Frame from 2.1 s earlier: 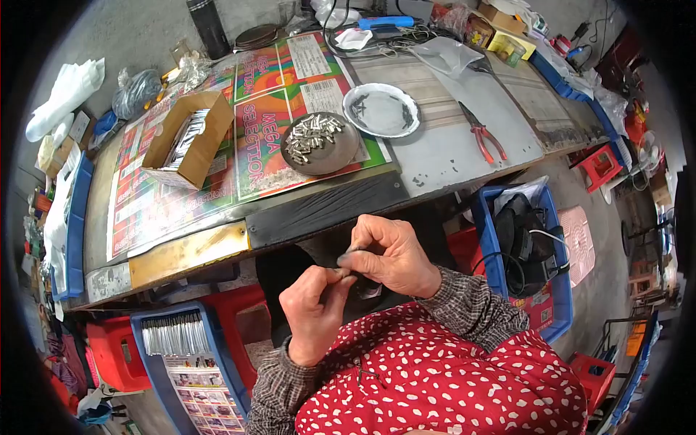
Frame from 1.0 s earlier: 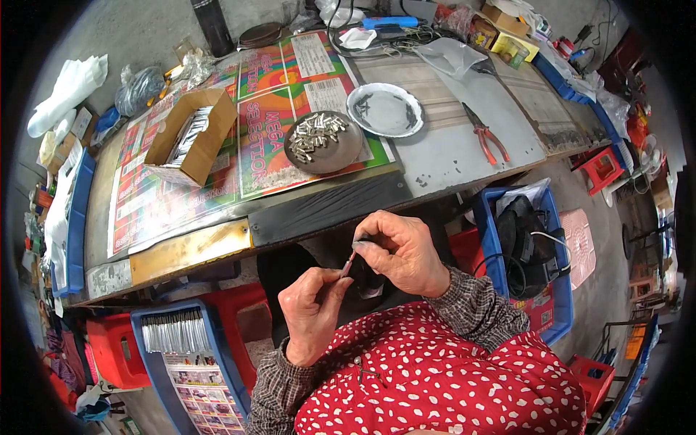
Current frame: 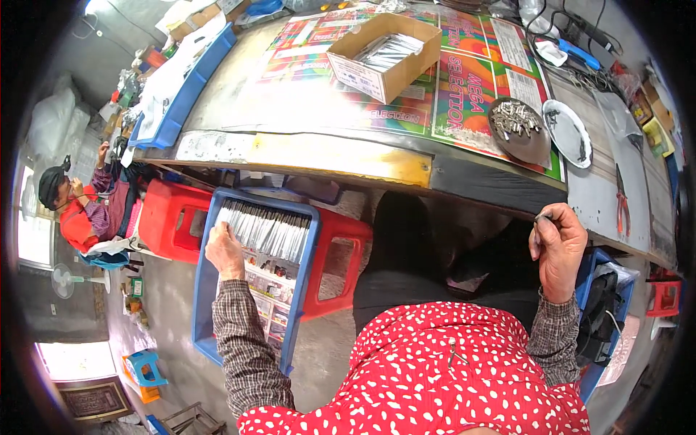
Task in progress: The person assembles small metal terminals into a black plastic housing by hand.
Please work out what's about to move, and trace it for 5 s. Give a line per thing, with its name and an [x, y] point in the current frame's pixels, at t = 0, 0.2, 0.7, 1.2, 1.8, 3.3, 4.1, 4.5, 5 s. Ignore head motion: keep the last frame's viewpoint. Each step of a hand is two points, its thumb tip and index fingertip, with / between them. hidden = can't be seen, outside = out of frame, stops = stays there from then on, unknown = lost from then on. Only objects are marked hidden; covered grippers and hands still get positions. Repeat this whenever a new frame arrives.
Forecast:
silver pen-like tube with black tip: hidden hidden hidden hidden hidden [474, 139] [527, 381] [536, 388] [535, 384]
left hand: [228, 227]/[225, 226] [220, 222]/[216, 223] [225, 210]/[222, 208] [348, 62]/[347, 59] [382, 51]/[381, 52] [473, 150]/[477, 142] [519, 362]/[549, 354] [527, 410]/[556, 398] [516, 415]/[545, 406]
right hand: [541, 216]/[540, 216] [538, 217]/[538, 215] [535, 206]/[535, 207] [537, 197]/[537, 199] [525, 211]/[525, 210] [575, 158]/[578, 152] [562, 206]/[564, 188] [563, 215]/[563, 210] [566, 221]/[569, 221]

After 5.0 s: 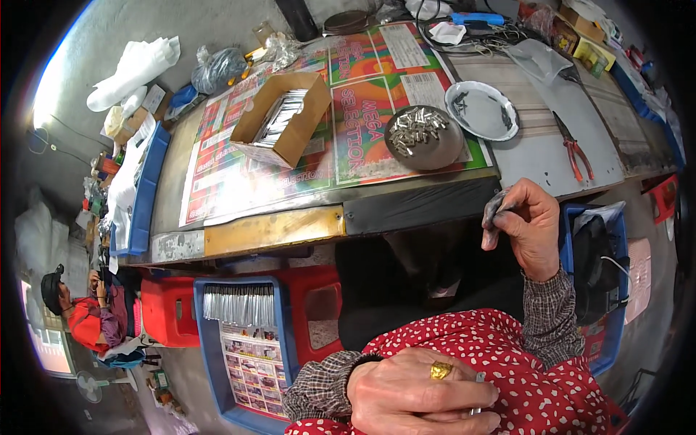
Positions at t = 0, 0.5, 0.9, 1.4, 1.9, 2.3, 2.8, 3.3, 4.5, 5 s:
silver pen-like tube with black tip: [477, 400] [475, 404] [471, 404] [465, 403] [438, 278] [441, 278] [439, 275] [440, 266] [399, 244] [399, 244]
small thin black insert: hidden hidden hidden hidden [462, 264] [460, 267] [457, 265] [454, 254] [409, 231] [410, 229]
left hand: [467, 431]/[489, 423] [475, 431]/[491, 428] [468, 431]/[484, 426] [450, 379]/[474, 368] [434, 289]/[434, 277] [435, 287]/[437, 276] [435, 277]/[436, 272] [433, 270]/[432, 265] [395, 252]/[391, 246] [394, 255]/[393, 248]
right hand: [495, 212]/[501, 209] [486, 227]/[487, 218] [484, 236]/[484, 227] [488, 255]/[487, 245] [473, 257]/[470, 246] [468, 258]/[462, 247] [463, 255]/[461, 249] [461, 247]/[458, 242] [437, 139]/[437, 129] [437, 139]/[437, 127]

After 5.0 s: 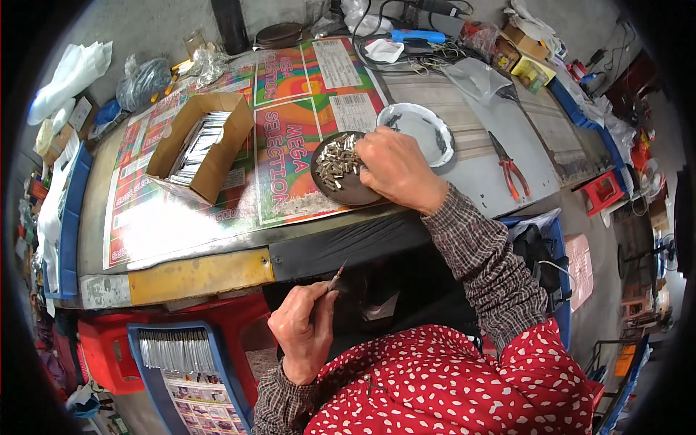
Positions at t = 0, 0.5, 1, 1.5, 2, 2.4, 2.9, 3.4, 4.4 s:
silver pen-like tube with black tip: [333, 283] [344, 290] [366, 298] [372, 297] stops
small thin black insert: [343, 266] [356, 273] [380, 281] hidden hidden hidden hidden hidden hidden
small metal sleeve: hidden hidden [395, 276] [391, 286] [383, 294] hidden hidden hidden hidden
left hand: [328, 293]/[327, 288] [341, 300]/[339, 293] [359, 305]/[358, 299] [359, 301]/[361, 296] [372, 310]/[368, 306] [372, 307]/[366, 303] [369, 305]/[364, 301] unknown
right hand: [367, 167]/[368, 154] [386, 256]/[378, 242] [401, 279]/[397, 268] [397, 287]/[392, 276] [386, 303]/[387, 290] [383, 288]/[386, 280] [382, 290]/[384, 283] [377, 286]/[384, 281] [378, 288]/[389, 286]

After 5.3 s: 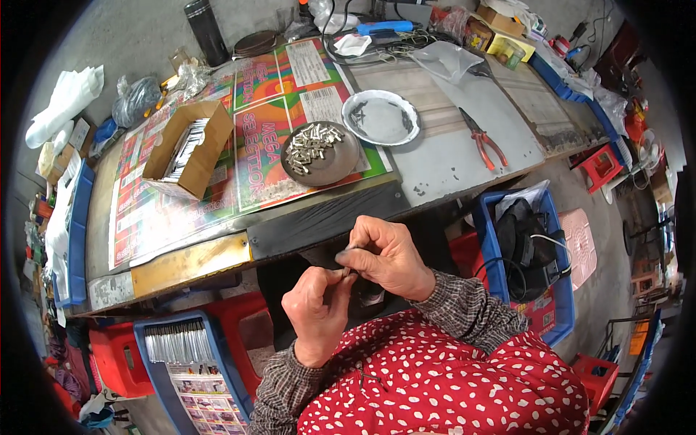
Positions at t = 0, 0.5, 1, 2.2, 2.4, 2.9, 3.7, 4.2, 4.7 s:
silver pen-like tube with black tip: [345, 273] [340, 268] [343, 270] [196, 312] [158, 348] [152, 344] hidden hidden hidden
small metal sleeve: hidden [345, 255] [350, 257] [197, 302] hidden hidden hidden hidden hidden
left hand: [352, 279]/[341, 280] [342, 279]/[331, 278] [346, 279]/[333, 278] [198, 321]/[195, 316] [161, 346]/[159, 346] [159, 349]/[159, 350] [162, 172]/[161, 169] [196, 150]/[201, 146] [193, 150]/[191, 149]
right hand: [338, 261]/[352, 259] [353, 246]/[351, 240] [355, 249]/[355, 243] [361, 231]/[364, 228] [355, 233]/[358, 230] [357, 224]/[362, 222] [350, 207]/[354, 207] [353, 220]/[354, 216] [349, 222]/[349, 217]

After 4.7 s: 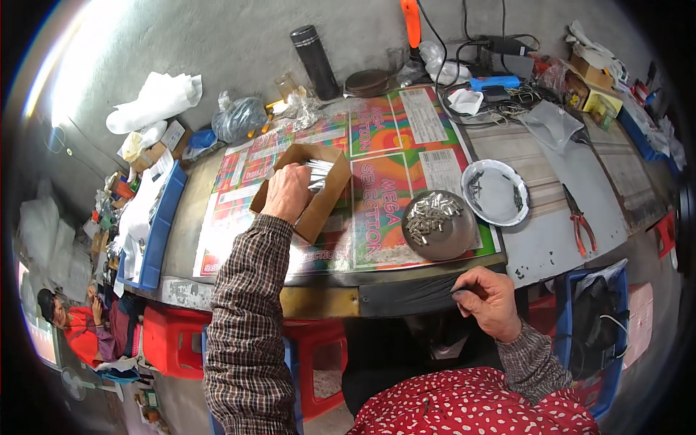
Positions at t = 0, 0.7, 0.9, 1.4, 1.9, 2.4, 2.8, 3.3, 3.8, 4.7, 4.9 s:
silver pen-like tube with black tip: hidden [358, 262] [390, 301] outside outside outside outside outside outside [436, 352] [432, 344]
left hand: [304, 185]/[301, 183] [356, 272]/[354, 263] [387, 316]/[385, 306] outside outside outside outside outside outside [428, 348]/[435, 340] [424, 341]/[430, 333]
right hand: [454, 294]/[454, 289] [448, 292]/[449, 286] [444, 291]/[446, 286] [441, 292]/[443, 285] [448, 293]/[449, 288] [449, 293]/[452, 287] [450, 294]/[453, 289] [450, 292]/[452, 287] [450, 293]/[453, 288] [523, 206]/[526, 202] [520, 200]/[525, 198]

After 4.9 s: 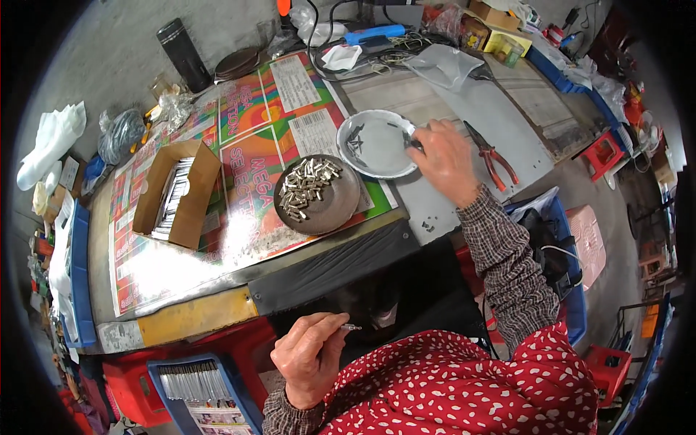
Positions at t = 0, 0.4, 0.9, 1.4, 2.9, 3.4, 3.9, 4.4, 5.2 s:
silver pen-like tube with black tip: [347, 327] [345, 318] [346, 316] [343, 306] [355, 317] [354, 319] [349, 309] [328, 307] [325, 310]
small thin black insert: hidden hidden hidden hidden [362, 314] [361, 312] [354, 290] [331, 291] [327, 294]
left hand: [338, 326]/[340, 317] [341, 320]/[337, 310] [340, 319]/[338, 312] [337, 314]/[336, 309] [349, 324]/[348, 322] [351, 324]/[348, 322] [350, 326]/[344, 319] [331, 322]/[325, 317] [324, 319]/[320, 315]
right hand: [415, 147]/[421, 143] [410, 143]/[414, 144] [403, 152]/[410, 144] [402, 197]/[400, 184] [368, 310]/[362, 301] [366, 302]/[365, 298] [365, 279]/[358, 271] [335, 198]/[329, 191] [334, 195]/[331, 184]

